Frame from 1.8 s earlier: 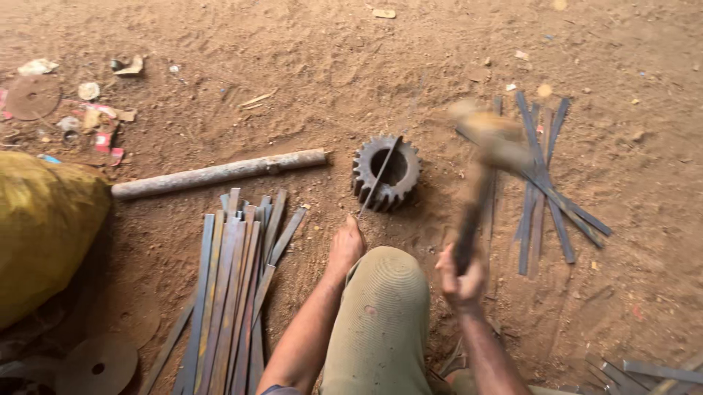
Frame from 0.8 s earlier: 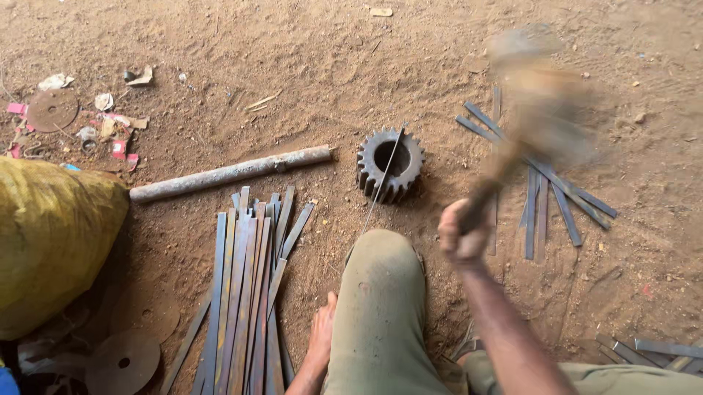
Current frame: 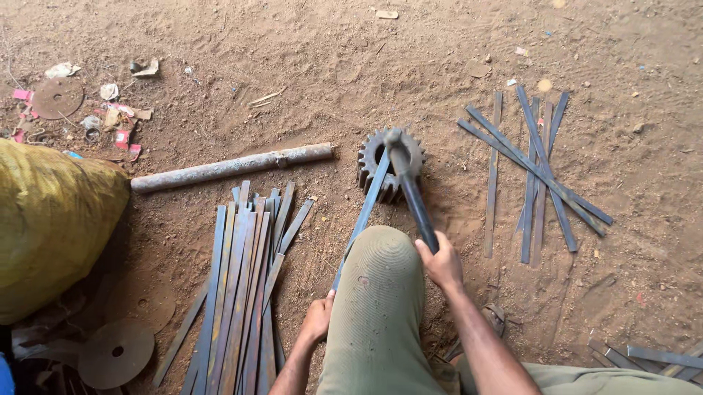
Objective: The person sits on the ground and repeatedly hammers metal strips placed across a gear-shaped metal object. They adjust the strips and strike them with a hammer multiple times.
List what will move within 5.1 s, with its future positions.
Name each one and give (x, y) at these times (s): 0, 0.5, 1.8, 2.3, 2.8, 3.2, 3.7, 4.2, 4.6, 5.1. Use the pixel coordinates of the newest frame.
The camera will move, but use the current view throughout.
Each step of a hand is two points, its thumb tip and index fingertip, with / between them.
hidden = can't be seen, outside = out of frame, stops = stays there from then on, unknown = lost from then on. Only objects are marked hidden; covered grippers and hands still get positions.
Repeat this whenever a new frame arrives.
ball-peen hammer: (409, 184) (437, 195) (564, 192) (461, 191) (426, 195) (430, 202) (452, 174) (420, 185) (443, 201) (435, 220)
flat metal strip: (362, 219) (387, 163) (373, 210) (365, 232) (390, 149) (418, 109) (404, 122) (405, 131) (396, 145) (409, 124)
left hand: (332, 292)/(335, 316) (366, 236)/(371, 249) (347, 296)/(340, 311) (339, 308)/(332, 333) (378, 207)/(384, 218) (418, 126)/(432, 137) (378, 196)/(372, 196) (375, 209)/(374, 215) (386, 187)/(398, 193) (411, 133)/(427, 144)
right hand: (419, 242)/(428, 238) (435, 250)/(441, 253) (474, 238)/(465, 238) (440, 244)/(444, 253) (431, 250)/(442, 244) (428, 251)/(436, 255) (441, 242)/(446, 247) (434, 236)/(438, 239) (439, 252)/(453, 244) (437, 269)/(450, 263)

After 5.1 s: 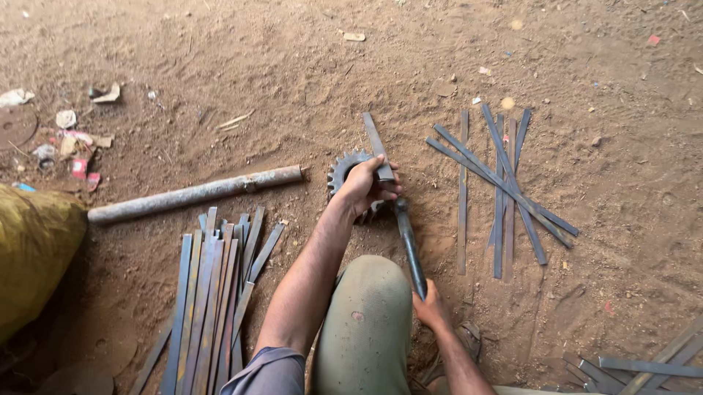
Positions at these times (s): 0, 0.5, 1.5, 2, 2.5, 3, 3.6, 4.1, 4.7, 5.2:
ball-peen hammer: (408, 239) (414, 251) (486, 154) (409, 208) (410, 239) (421, 246) (485, 241) (425, 161) (406, 213) (403, 213)
flat metal strip: (377, 147) (361, 190) (353, 235) (357, 244) (368, 169) (377, 151) (368, 177) (356, 196) (343, 217) (374, 60)
left hand: (379, 156)/(395, 167) (345, 263)/(337, 278) (343, 329)/(353, 334) (333, 350)/(336, 359) (357, 232)/(363, 247) (375, 163)/(389, 170) (338, 263)/(331, 271) (327, 281)/(328, 301) (324, 307)/(317, 308) (345, 138)/(346, 141)
right hand: (411, 290)/(424, 282) (411, 293)/(418, 301) (438, 256)/(439, 248) (399, 261)/(408, 262) (403, 283)/(410, 282) (411, 280)/(410, 287) (425, 252)/(426, 252) (421, 250)/(432, 236) (407, 267)/(418, 257) (402, 270)/(416, 256)

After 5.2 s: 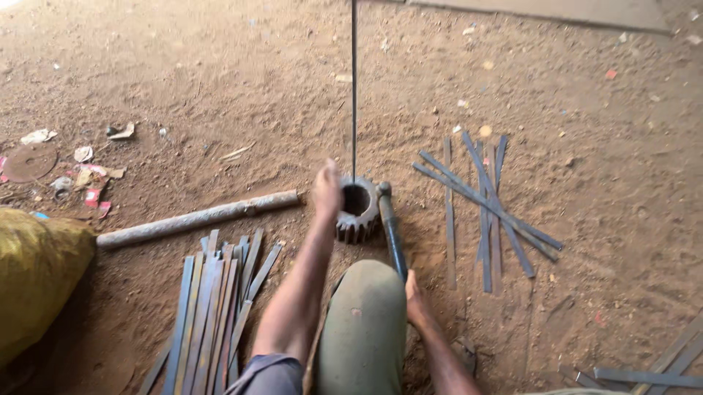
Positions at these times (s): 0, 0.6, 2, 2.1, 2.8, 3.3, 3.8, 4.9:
ball-peen hammer: (391, 228) (392, 226) (448, 211) (375, 216) (391, 230) (392, 234) (406, 207) (400, 231)
flat metal strip: (354, 90) (355, 185) (355, 205) (354, 207) (362, 186) (356, 178) (355, 214) (369, 169)
left hand: (330, 158)/(333, 163) (356, 220)/(366, 226) (343, 304)/(325, 279) (342, 304)/(325, 281) (358, 206)/(373, 208) (356, 217)/(362, 224) (341, 294)/(343, 302) (366, 183)/(386, 192)
right hand: (392, 283)/(406, 270) (393, 286)/(403, 278) (400, 244)/(407, 234) (389, 271)/(397, 267) (392, 280)/(398, 283) (394, 284)/(400, 288) (403, 273)/(410, 263) (401, 283)/(402, 284)

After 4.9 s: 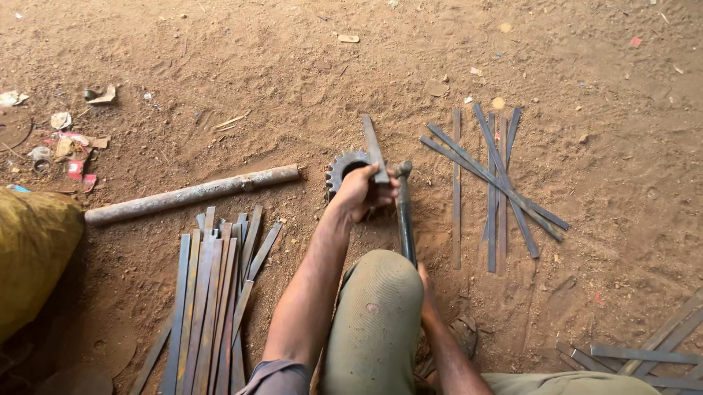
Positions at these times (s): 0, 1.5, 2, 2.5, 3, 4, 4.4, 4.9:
ball-peen hammer: (404, 214) (406, 187) (387, 190) (395, 209) (404, 210) (397, 198) (406, 185) (385, 197)
flat metal strip: (375, 149) (356, 236) (346, 232) (346, 203) (379, 144) (346, 221) (333, 231) (328, 242)
left hand: (371, 164)/(393, 174) (340, 321)/(345, 333) (328, 340)/(327, 353) (332, 285)/(323, 293) (377, 155)/(391, 162) (331, 308)/(322, 301) (306, 318)/(296, 319) (298, 333)/(293, 337)
right hand: (404, 268)/(405, 268) (403, 253)/(411, 250) (385, 247)/(393, 246) (393, 267)/(402, 262) (400, 261)/(401, 264) (396, 257)/(405, 254) (402, 260)/(412, 249) (388, 250)/(402, 232)

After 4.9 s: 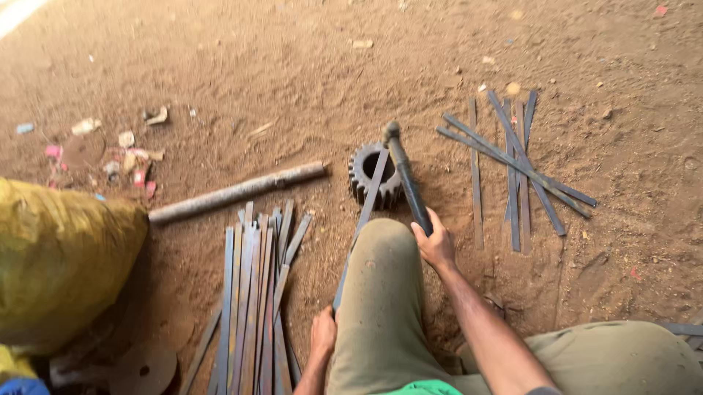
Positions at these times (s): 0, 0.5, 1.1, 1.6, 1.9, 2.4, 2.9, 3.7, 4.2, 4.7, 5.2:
ball-peen hammer: (405, 176) (414, 186) (422, 207) (418, 209) (426, 195) (416, 189) (437, 138) (419, 168) (411, 184) (409, 190) (413, 181)
flat metal strip: (359, 227) (376, 176) (404, 126) (378, 151) (370, 172) (376, 190) (369, 203) (375, 202) (365, 194) (356, 21) (384, 166)
left hand: (336, 310)/(332, 316) (366, 228)/(372, 243) (404, 137)/(420, 151) (363, 202)/(370, 209) (359, 236)/(357, 260) (366, 264)/(359, 275) (359, 292)/(363, 293) (356, 296)/(348, 299) (345, 276)/(344, 279) (330, 122)/(337, 126) (370, 221)/(374, 227)
right hand: (412, 224)/(424, 207) (426, 240)/(432, 226) (425, 249)/(434, 238) (424, 258)/(435, 261) (430, 250)/(439, 255) (426, 237)/(435, 237) (427, 207)/(432, 204) (433, 223)/(433, 218) (425, 227)/(423, 225) (429, 231)/(433, 226) (430, 240)/(431, 229)

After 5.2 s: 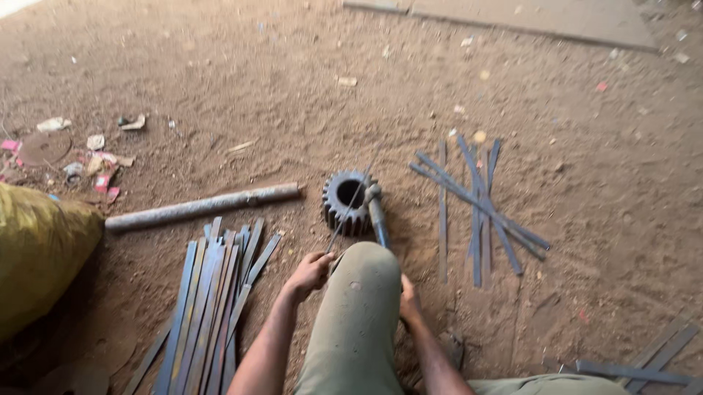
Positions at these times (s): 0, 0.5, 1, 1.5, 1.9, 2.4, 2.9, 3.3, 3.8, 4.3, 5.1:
ball-peen hammer: (378, 219) (386, 231) (391, 241) (395, 233) (515, 274) (421, 218) (413, 262) (412, 262) (409, 259) (416, 268) (409, 188)
flat metal strip: (351, 203) (365, 193) (376, 171) (360, 174) (369, 166) (368, 169) (357, 164) (365, 150) (369, 160) (360, 159) (347, 166)
left hand: (332, 256)/(336, 262) (359, 210)/(373, 222) (374, 174)/(390, 190) (344, 231)/(346, 234) (345, 231)/(348, 244) (350, 235)/(344, 237) (363, 188)/(362, 199) (372, 174)/(371, 179) (369, 169)/(380, 176) (347, 173)/(353, 178) (325, 232)/(327, 245)
right hand: (389, 280)/(391, 268) (401, 291)/(395, 291) (400, 295)/(387, 288) (396, 289)/(402, 291) (419, 256)/(426, 249) (412, 281)/(421, 283) (401, 297)/(414, 294) (402, 294)/(414, 290) (398, 296)/(412, 289) (406, 295)/(404, 298) (386, 232)/(392, 231)

